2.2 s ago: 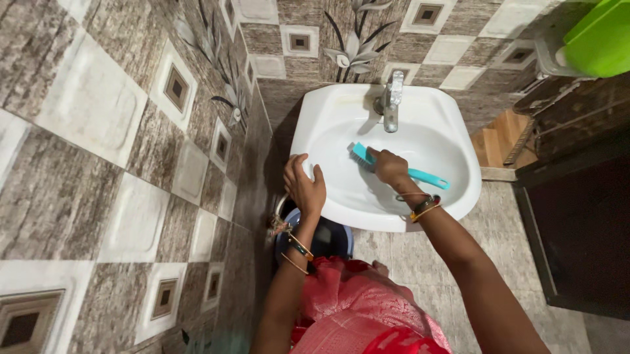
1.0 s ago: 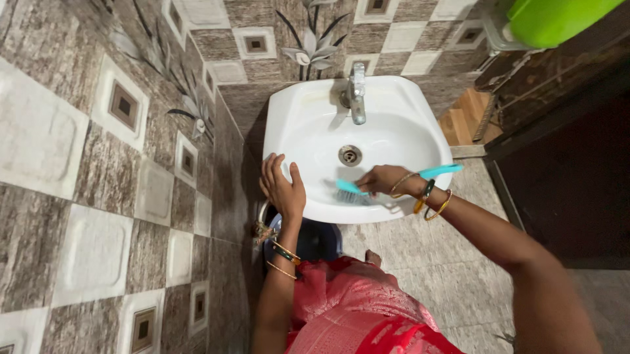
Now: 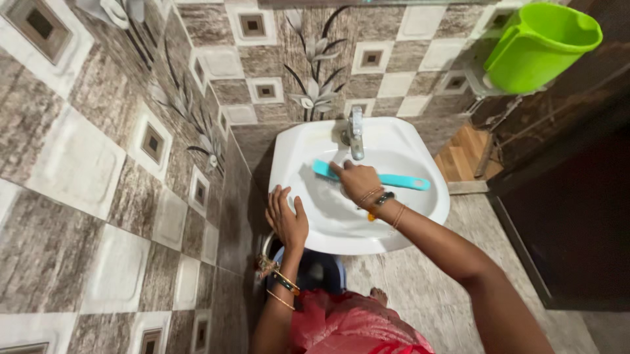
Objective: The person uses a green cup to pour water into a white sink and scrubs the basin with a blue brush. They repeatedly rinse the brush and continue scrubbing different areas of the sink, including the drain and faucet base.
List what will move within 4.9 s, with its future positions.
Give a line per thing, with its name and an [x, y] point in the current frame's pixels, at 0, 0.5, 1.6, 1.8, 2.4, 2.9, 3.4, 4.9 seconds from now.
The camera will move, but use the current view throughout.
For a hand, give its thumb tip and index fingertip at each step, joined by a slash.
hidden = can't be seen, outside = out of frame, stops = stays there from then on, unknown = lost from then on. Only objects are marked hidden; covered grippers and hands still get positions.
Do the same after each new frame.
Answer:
turquoise long-handled scrub brush: [371, 178] [330, 153] [342, 190] [373, 203] [406, 138] [404, 138] [402, 139] [427, 157]
left hand: [298, 199]/[288, 189] [300, 199]/[288, 188] [309, 203]/[298, 175] [347, 217]/[349, 197] [392, 134]/[405, 131] [394, 150]/[400, 143] [398, 145]/[397, 140] [412, 164]/[407, 138]
right hand: [344, 176]/[333, 166] [312, 151]/[313, 150] [321, 191]/[319, 181] [346, 210]/[348, 204] [459, 212]/[439, 201] [427, 161]/[429, 145] [418, 141]/[410, 144] [439, 153]/[433, 154]

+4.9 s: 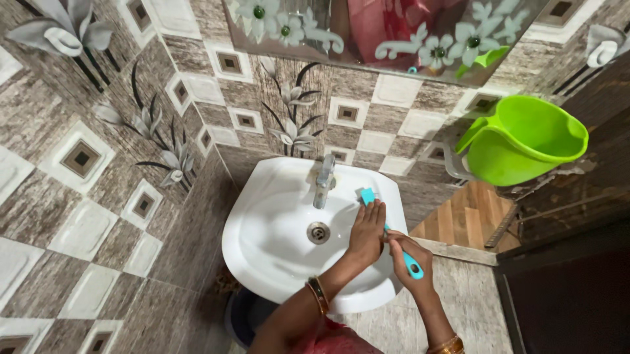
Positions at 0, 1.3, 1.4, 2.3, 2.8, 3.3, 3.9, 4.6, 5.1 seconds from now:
turquoise long-handled scrub brush: [390, 233] [372, 213] [370, 208] [381, 208] [381, 209] [376, 206] [386, 233] [369, 289] [348, 274]
left hand: [381, 234]/[380, 206] [365, 210]/[360, 185] [357, 208]/[356, 181] [375, 204]/[372, 182] [373, 208]/[369, 184] [366, 200]/[363, 180] [380, 231]/[375, 210] [355, 293]/[342, 293] [341, 276]/[336, 274]
right hand: [393, 235]/[390, 233] [378, 223]/[375, 229] [375, 214]/[373, 221] [384, 220]/[383, 214] [386, 214]/[385, 211] [381, 210]/[379, 208] [385, 241]/[385, 236] [374, 281]/[370, 287] [348, 280]/[343, 262]

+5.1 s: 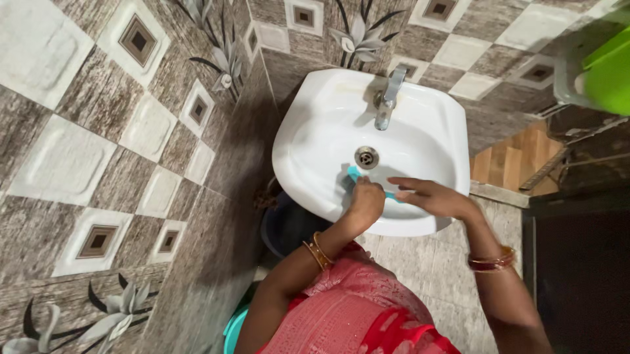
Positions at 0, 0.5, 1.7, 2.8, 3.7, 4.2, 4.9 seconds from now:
turquoise long-handled scrub brush: [391, 195] [397, 172] [378, 187] [429, 198] [423, 289] [423, 286] [418, 266]
left hand: [379, 197]/[373, 194] [296, 140]/[287, 120] [284, 129]/[278, 120] [286, 129]/[278, 118] [293, 138]/[279, 123] [283, 133]/[276, 123] [257, 234]/[263, 221]
right hand: [399, 198]/[391, 181] [386, 170]/[377, 161] [357, 188]/[354, 184] [410, 203]/[412, 197] [414, 280]/[415, 273] [413, 278]/[415, 263] [409, 268]/[389, 247]

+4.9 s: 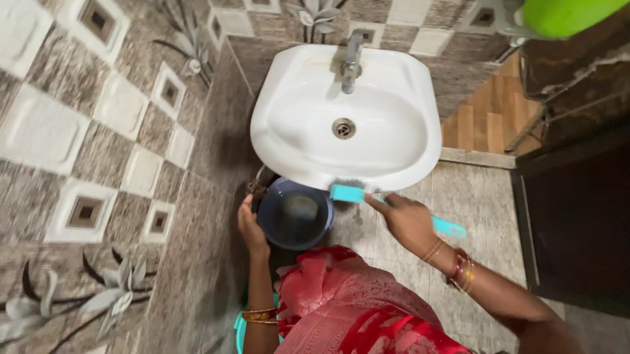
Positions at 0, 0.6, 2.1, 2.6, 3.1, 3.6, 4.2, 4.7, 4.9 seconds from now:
turquoise long-handled scrub brush: [397, 207] [365, 165] [276, 99] [287, 118] [298, 124] [323, 127] [353, 102] [351, 101] [396, 104]
left hand: [243, 207]/[249, 195] [225, 234]/[229, 223] [232, 161]/[236, 151] [233, 158]/[238, 150] [235, 155]/[240, 144] [252, 114]/[249, 107] [255, 115]/[250, 107] [263, 116]/[251, 108] [267, 119]/[253, 109]
right hand: [389, 212]/[368, 194] [353, 175]/[330, 175] [265, 108]/[268, 106] [279, 126]/[274, 128] [288, 124]/[272, 119] [308, 132]/[298, 124] [337, 101]/[326, 90] [342, 103]/[328, 95] [378, 104]/[371, 101]

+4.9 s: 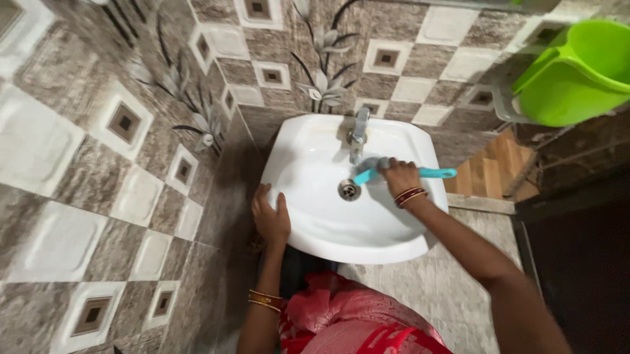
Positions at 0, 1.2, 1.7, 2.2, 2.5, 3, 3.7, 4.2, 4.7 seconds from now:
turquoise long-handled scrub brush: [405, 173] [417, 217] [347, 220] [428, 180] [405, 146] [436, 145] [325, 178] [335, 145] [378, 181]
right hand: [387, 173]/[380, 169] [394, 225]/[380, 224] [335, 222]/[317, 212] [409, 176]/[397, 167] [390, 141]/[381, 134] [414, 139]/[413, 137] [316, 180]/[297, 164] [318, 146]/[320, 144] [365, 179]/[352, 170]

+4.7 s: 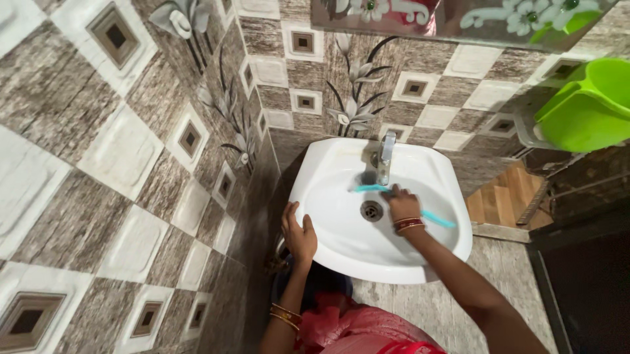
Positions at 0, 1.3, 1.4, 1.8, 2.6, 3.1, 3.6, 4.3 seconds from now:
turquoise long-handled scrub brush: [406, 203] [370, 238] [382, 248] [416, 258] [425, 181] [426, 163] [427, 164] [427, 183]
left hand: [307, 217]/[297, 203] [314, 221]/[311, 207] [334, 227]/[335, 211] [404, 263]/[409, 255] [420, 186]/[429, 179] [439, 176]/[435, 174] [439, 175]/[434, 174] [432, 193]/[429, 190]
right hand: [393, 201]/[380, 192] [365, 249]/[350, 233] [381, 259]/[367, 235] [439, 297]/[424, 269] [431, 191]/[437, 188] [425, 169]/[425, 178] [426, 168]/[432, 180] [423, 186]/[431, 194]

